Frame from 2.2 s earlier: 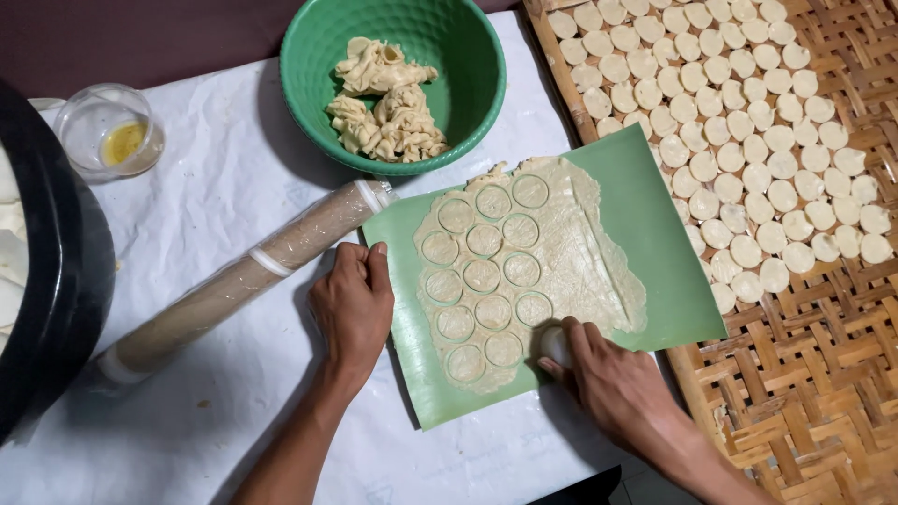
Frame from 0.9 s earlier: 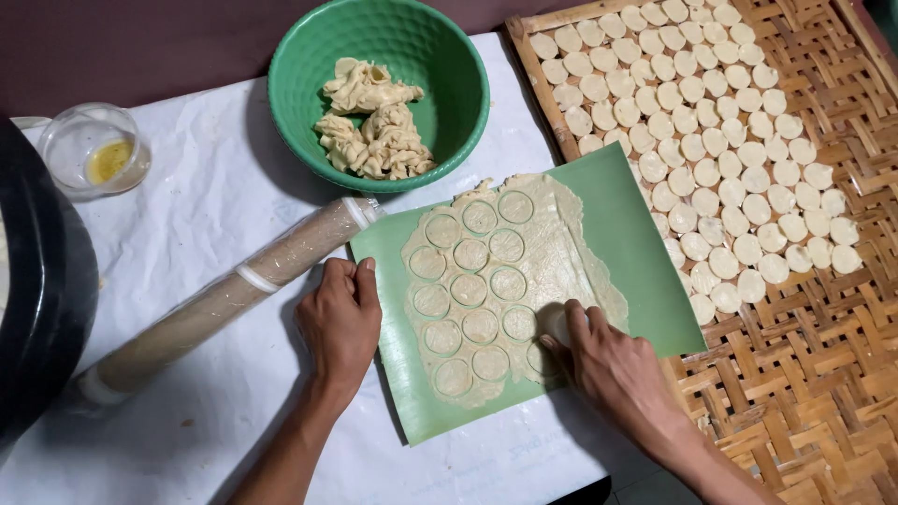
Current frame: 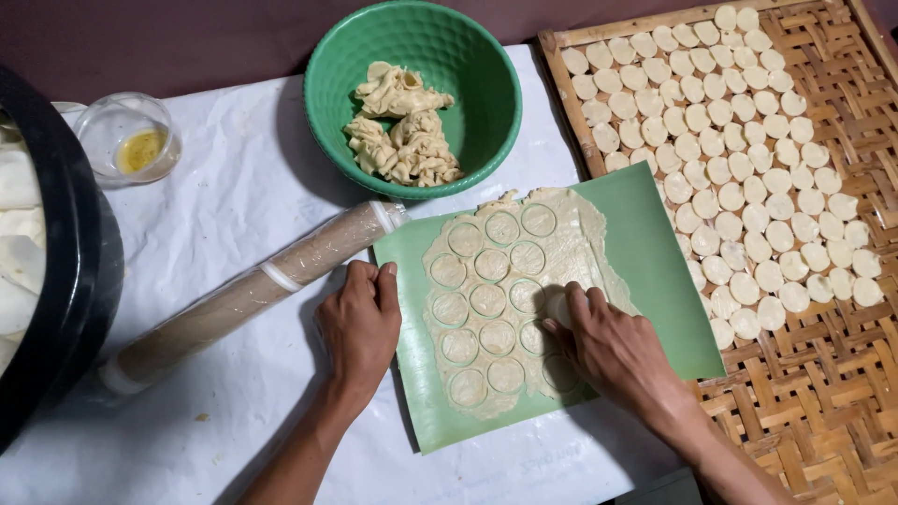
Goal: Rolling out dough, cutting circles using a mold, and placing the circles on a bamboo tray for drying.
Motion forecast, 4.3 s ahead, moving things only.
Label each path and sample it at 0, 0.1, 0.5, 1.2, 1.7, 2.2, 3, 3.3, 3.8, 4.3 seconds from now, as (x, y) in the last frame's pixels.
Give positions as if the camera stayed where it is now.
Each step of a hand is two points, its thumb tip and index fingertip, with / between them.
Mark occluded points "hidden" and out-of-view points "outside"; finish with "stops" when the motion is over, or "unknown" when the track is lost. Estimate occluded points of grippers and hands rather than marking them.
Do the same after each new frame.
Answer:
small white round cutter: (560, 307) (559, 306) (559, 310) (584, 269) (565, 269) (560, 275) (573, 244) (571, 245) (606, 314) (581, 301)
right hand: (555, 320)/(573, 295) (553, 318)/(577, 295) (557, 322)/(578, 299) (583, 285)/(598, 257) (557, 280)/(583, 267) (580, 296)/(575, 258) (571, 255)/(588, 236) (591, 264)/(586, 240) (601, 332)/(616, 304) (583, 317)/(601, 291)

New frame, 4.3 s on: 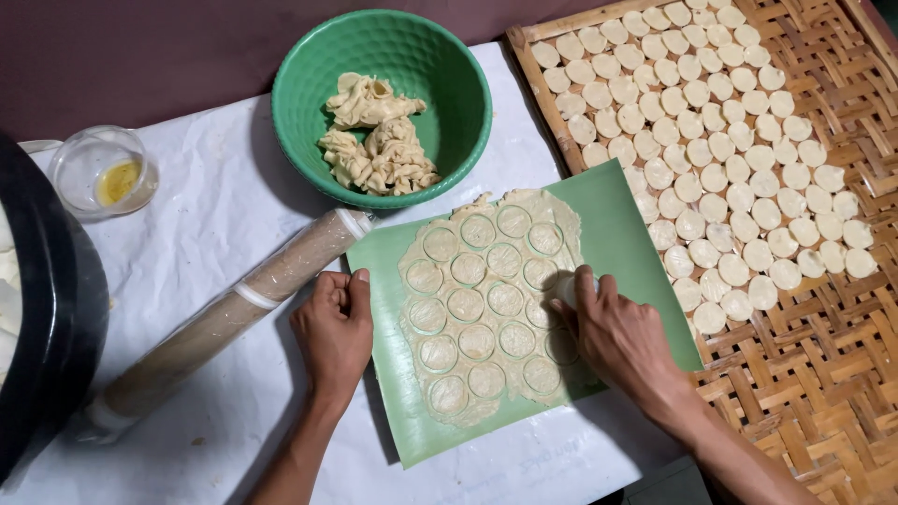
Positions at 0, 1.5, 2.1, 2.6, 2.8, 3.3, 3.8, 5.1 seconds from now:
small white round cutter: (567, 289) (597, 334) (585, 337) (704, 331) (685, 346) (543, 205) (512, 202) (581, 190)
green mat with rolled dough: (518, 310) (518, 310) (518, 310) (517, 312) (497, 315) (492, 305) (490, 309) (497, 374)
plastic-wrapped rolling pin: (229, 318) (229, 318) (229, 318) (229, 318) (217, 320) (217, 304) stops
dough circle: hidden (570, 298) (570, 298) (565, 296) (552, 299) (545, 289) (545, 297) (575, 405)
dough circle: (504, 261) (504, 261) (504, 261) (506, 263) (491, 264) (478, 257) (478, 261) (545, 343)
dough circle: (441, 244) (441, 244) (441, 244) (441, 245) (426, 245) (413, 239) (414, 242) (491, 288)
dough circle: (424, 276) (424, 276) (424, 276) (422, 277) (407, 275) (396, 269) (396, 275) (441, 315)
dough circle: (427, 316) (427, 316) (427, 316) (425, 315) (409, 315) (398, 308) (399, 312) (410, 358)
dough circle: (438, 353) (438, 353) (438, 353) (435, 354) (418, 353) (407, 347) (408, 350) (397, 408)
dough circle: (466, 304) (466, 304) (466, 304) (465, 305) (450, 306) (438, 298) (438, 303) (461, 368)
left hand: (359, 275)/(356, 303) (361, 281)/(354, 309) (361, 282)/(354, 309) (353, 278)/(346, 300) (334, 273)/(330, 295) (345, 299)/(337, 292) (349, 310)/(333, 300) (340, 359)/(340, 326)
right hand: (569, 305)/(586, 277) (583, 348)/(615, 311) (579, 352)/(614, 319) (699, 335)/(725, 313) (677, 350)/(705, 332) (541, 220)/(550, 183) (499, 209)/(536, 202) (641, 288)/(637, 308)

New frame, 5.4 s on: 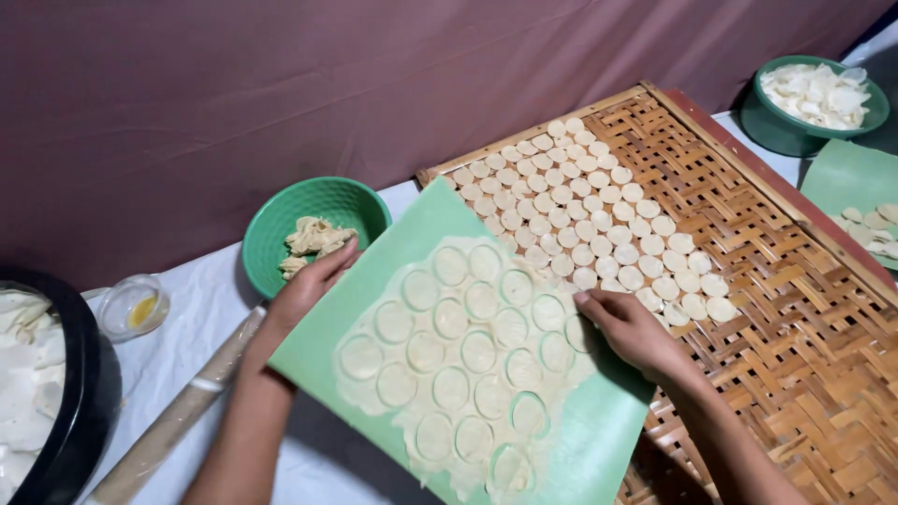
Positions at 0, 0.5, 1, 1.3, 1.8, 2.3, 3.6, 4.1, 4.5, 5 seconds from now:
green mat with rolled dough: (470, 362) (493, 355) (478, 312) (456, 274) (454, 272) (454, 275) (464, 304) (465, 243) stops
dough circle: (529, 414) (523, 399) (508, 349) (501, 304) (499, 293) (499, 290) (555, 86) (540, 73) stops
dough circle: (511, 327) (508, 325) (499, 277) (486, 236) (484, 237) (485, 238) (493, 278) (488, 204) stops
dough circle: (484, 262) (487, 272) (484, 222) (467, 183) (465, 188) (465, 190) (474, 224) (466, 159) stops
dough circle: (449, 265) (462, 272) (459, 217) (439, 184) (439, 192) (438, 194) (447, 226) (441, 164) stops
dough circle: (420, 289) (439, 289) (436, 232) (414, 207) (416, 216) (416, 215) (420, 247) (420, 188) stops
dough circle: (393, 321) (420, 312) (412, 251) (389, 233) (394, 245) (395, 241) (396, 273) (399, 214) stops
dough circle: (449, 317) (462, 315) (457, 261) (439, 233) (440, 240) (440, 238) (444, 272) (445, 210) stops
left hand: (348, 252)/(371, 260) (307, 296)/(364, 287) (407, 357)/(427, 329) (399, 325)/(421, 301) (407, 327)/(423, 304) (406, 320)/(426, 306) (401, 356)/(401, 350) (412, 284)/(435, 268) stops
right hand: (573, 300)/(575, 334) (574, 300)/(564, 310) (568, 251)/(554, 267) (527, 276)/(525, 257) (503, 294)/(509, 289) (501, 295)/(505, 282) (551, 87)/(553, 85) (524, 138)/(521, 134) (501, 212)/(493, 201) (488, 207)/(493, 208)

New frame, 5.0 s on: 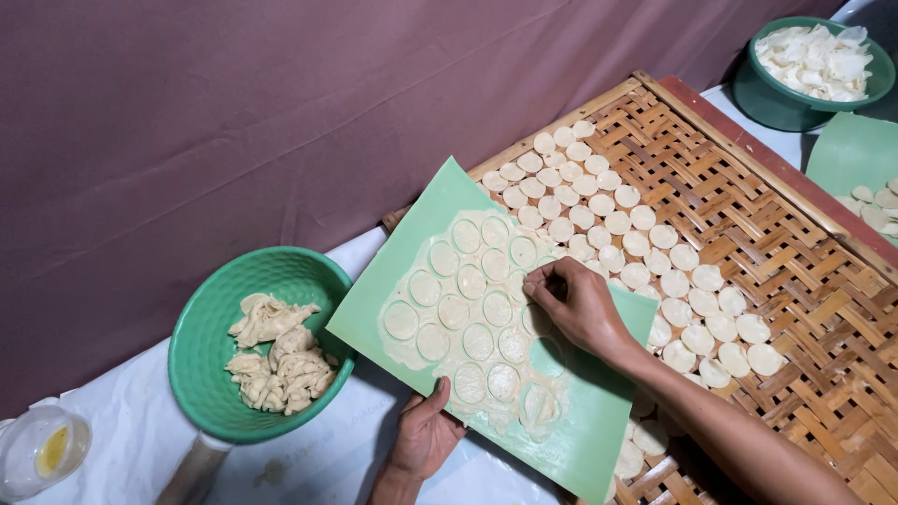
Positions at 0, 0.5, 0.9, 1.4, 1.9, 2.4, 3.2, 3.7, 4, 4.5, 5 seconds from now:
dough circle: (522, 288) (526, 285) (592, 167) (597, 143) stops
dough circle: (495, 231) (500, 229) (504, 231) (503, 230) (505, 232) (507, 230) (598, 166) (616, 160) stops
dough circle: (466, 236) (471, 233) (474, 233) (474, 234) (479, 233) (480, 232) (480, 238) (480, 236) (480, 232) (482, 239) (485, 237)
dough circle: (442, 258) (446, 255) (449, 256) (452, 257) (457, 255) (458, 254) (457, 257) (458, 257) (458, 252) (462, 257) (465, 256)
dough circle: (422, 288) (426, 284) (428, 284) (431, 285) (435, 282) (438, 282) (437, 284) (438, 284) (438, 278) (443, 283) (445, 282)
dough circle: (471, 282) (473, 279) (475, 281) (479, 281) (482, 280) (484, 280) stops
right hand: (528, 289)/(533, 287) (526, 289)/(523, 283) (596, 160)/(592, 158) (606, 133)/(607, 138) (519, 240)/(513, 229) (514, 238)/(521, 230) (610, 165)/(611, 166) (628, 156)/(640, 142) (508, 232)/(499, 213) (491, 241)/(497, 235) (493, 241)/(498, 217)

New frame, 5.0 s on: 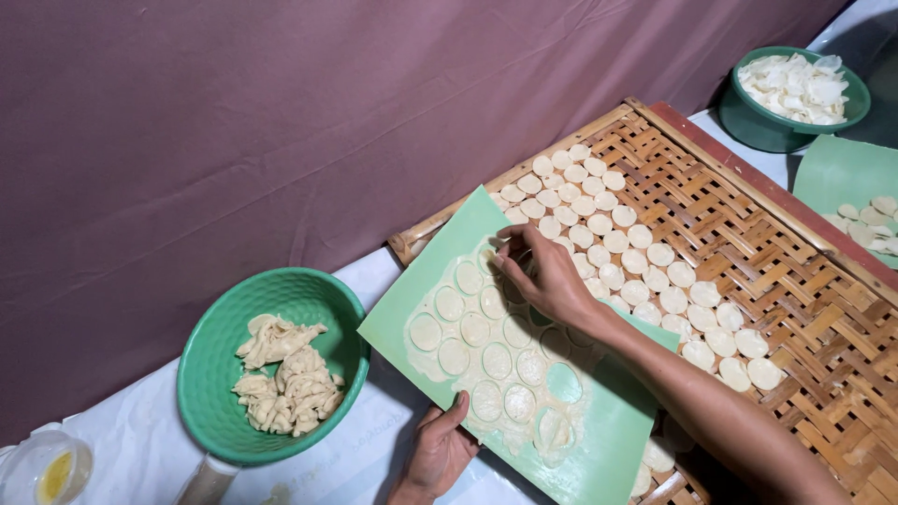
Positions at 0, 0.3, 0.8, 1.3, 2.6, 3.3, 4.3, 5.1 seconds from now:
dough circle: (491, 260) (518, 247) (629, 190) stops
dough circle: (469, 276) (464, 275) (466, 276) (466, 272) (527, 248) (643, 201) stops
right hand: (497, 262)/(502, 238) (531, 237)/(524, 230) (637, 189)/(642, 177) (537, 241)/(528, 220) (535, 245)/(531, 239) (647, 196)/(649, 192) (481, 299)/(483, 295) (462, 309)/(476, 301)

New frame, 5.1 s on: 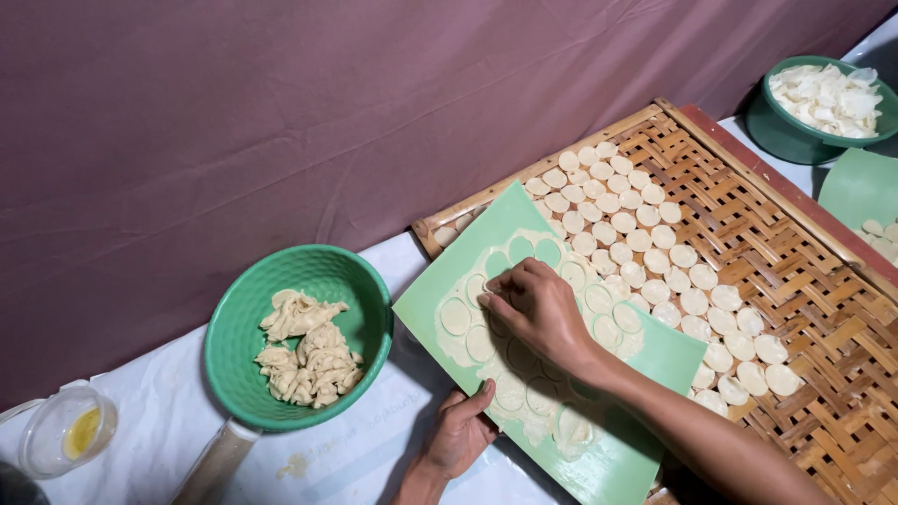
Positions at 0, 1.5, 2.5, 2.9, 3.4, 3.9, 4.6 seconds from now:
dough circle: (478, 290) (685, 221) stops
dough circle: hidden (528, 287) (526, 290) (525, 288) (570, 280) (709, 242) (712, 242)
right hand: (483, 300)/(496, 293) (700, 225)/(708, 225) (527, 299)/(536, 290) (523, 291)/(525, 274) (578, 280)/(574, 271) (719, 243)/(724, 239) (564, 313)/(554, 291)

